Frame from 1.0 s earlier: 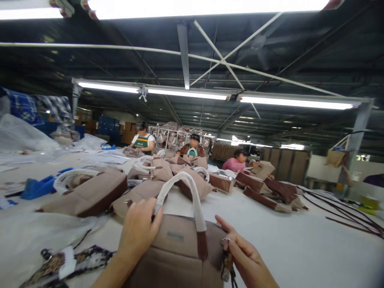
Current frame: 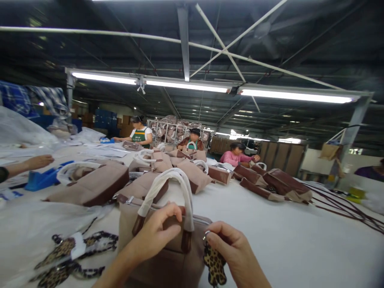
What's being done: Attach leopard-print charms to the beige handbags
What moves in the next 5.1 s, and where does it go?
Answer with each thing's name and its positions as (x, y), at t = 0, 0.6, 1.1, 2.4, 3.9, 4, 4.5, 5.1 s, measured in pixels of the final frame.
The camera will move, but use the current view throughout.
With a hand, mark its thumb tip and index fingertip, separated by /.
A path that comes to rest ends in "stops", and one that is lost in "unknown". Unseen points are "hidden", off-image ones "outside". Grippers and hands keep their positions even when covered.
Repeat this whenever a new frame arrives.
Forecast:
leopard-print charm with braided cord: (214, 262) (191, 253) (193, 261) (190, 249) (186, 248) (185, 251) (187, 254) (184, 256)
left hand: (178, 229)/(180, 224) (188, 230)/(185, 244) (188, 231)/(187, 238) (188, 226)/(186, 237) (189, 228)/(184, 239) (189, 229)/(184, 239) (186, 230)/(185, 241) (182, 225)/(184, 222)
right hand: (206, 234)/(207, 240) (191, 245)/(194, 239) (190, 238)/(190, 241) (189, 231)/(186, 234) (193, 239)/(188, 233) (193, 240)/(188, 237) (188, 244)/(193, 246) (185, 245)/(191, 252)

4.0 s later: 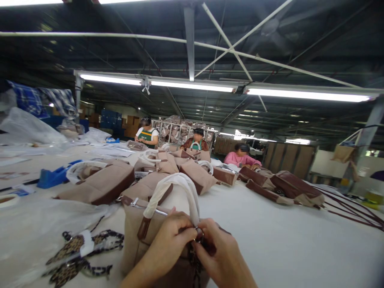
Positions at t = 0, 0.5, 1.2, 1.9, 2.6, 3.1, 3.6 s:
leopard-print charm with braided cord: (193, 254) (195, 258) (191, 259) (190, 261) (190, 260) (186, 255) (190, 251)
left hand: (196, 232)/(192, 242) (194, 233)/(193, 244) (189, 227)/(191, 224) (200, 211)/(194, 217) (193, 204)/(192, 210) stops
right hand: (200, 244)/(196, 240) (196, 247)/(201, 250) (192, 248)/(199, 256) (190, 247)/(197, 254) (189, 247)/(194, 257) (189, 239)/(191, 246) (196, 230)/(199, 238)

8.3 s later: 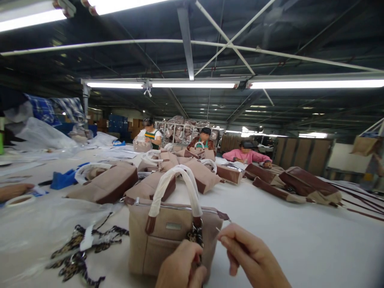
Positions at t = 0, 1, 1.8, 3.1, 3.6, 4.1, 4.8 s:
thin clear plastic loop tie: (218, 230) hidden hidden hidden hidden hidden (192, 210)
left hand: (195, 261)/(199, 257) (190, 243)/(193, 244) (190, 249)/(191, 244) (180, 206)/(179, 212) (180, 208)/(177, 213) (183, 203)/(177, 215) (184, 212)/(186, 217)
right hand: (222, 232)/(218, 244) (217, 233)/(215, 242) (215, 232)/(212, 242) (217, 221)/(219, 230) (213, 237)/(216, 241) (211, 210)/(215, 224) (196, 212)/(193, 217)

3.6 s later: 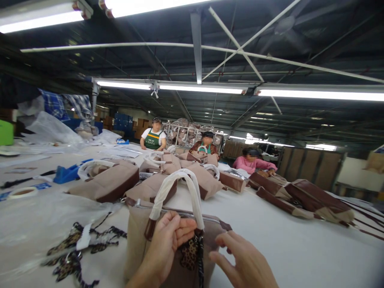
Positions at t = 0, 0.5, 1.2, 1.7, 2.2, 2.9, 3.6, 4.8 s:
leopard-print charm with braided cord: (190, 254) (190, 254) (190, 254) (190, 254) (190, 254) (190, 254) (190, 254) (202, 263)
left hand: (182, 213)/(178, 219) (185, 210)/(178, 221) (185, 218)/(187, 224) (189, 217)/(188, 221) (188, 223)/(188, 227) (187, 230)/(190, 238) (186, 229)/(190, 238) (197, 237)/(202, 246)
right hand: (214, 248)/(217, 253) (214, 219)/(218, 234) (197, 219)/(194, 224) (195, 216)/(198, 221) (193, 215)/(197, 218) (196, 218)/(197, 220) (196, 221)/(198, 223) (211, 233)/(209, 243)

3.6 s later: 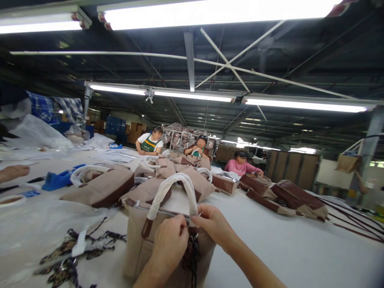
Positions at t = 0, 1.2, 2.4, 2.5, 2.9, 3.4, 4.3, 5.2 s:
leopard-print charm with braided cord: (191, 255) (197, 257) (199, 258) (200, 258) (196, 255) (194, 255) (196, 259) (195, 259)
left hand: (182, 228)/(187, 236) (192, 234)/(197, 243) (195, 243)/(202, 251) (196, 240)/(205, 247) (193, 234)/(198, 245) (194, 233)/(197, 245) (195, 235)/(202, 246) (196, 237)/(201, 248)
right hand: (191, 219)/(194, 222) (205, 231)/(203, 240) (199, 232)/(203, 246) (198, 232)/(200, 243) (199, 236)/(198, 245) (199, 238)/(197, 248) (199, 239)/(194, 241) (198, 237)/(195, 241)

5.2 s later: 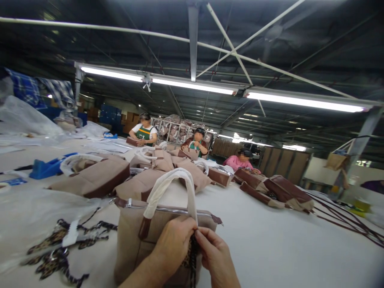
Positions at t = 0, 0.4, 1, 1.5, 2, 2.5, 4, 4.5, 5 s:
leopard-print charm with braided cord: (191, 254) (190, 254) (192, 256) (194, 257) (193, 245) stops
thin clear plastic loop tie: hidden hidden hidden hidden (205, 212) hidden (197, 212) (193, 218) (194, 221)
left hand: (192, 230)/(197, 241) (192, 229)/(199, 238) (197, 234)/(194, 242) (202, 238)/(194, 239) (195, 226)/(197, 234) (199, 221)/(195, 227) (196, 208)/(193, 218) (194, 211)/(190, 221) (191, 217)/(192, 227)
right hand: (195, 231)/(191, 234) (197, 233)/(193, 235) (197, 235)/(193, 237) (201, 234)/(196, 239) (218, 213)/(207, 215) (215, 203)/(206, 208) (198, 215)/(197, 225) (196, 218)/(194, 229) (196, 222)/(193, 230)

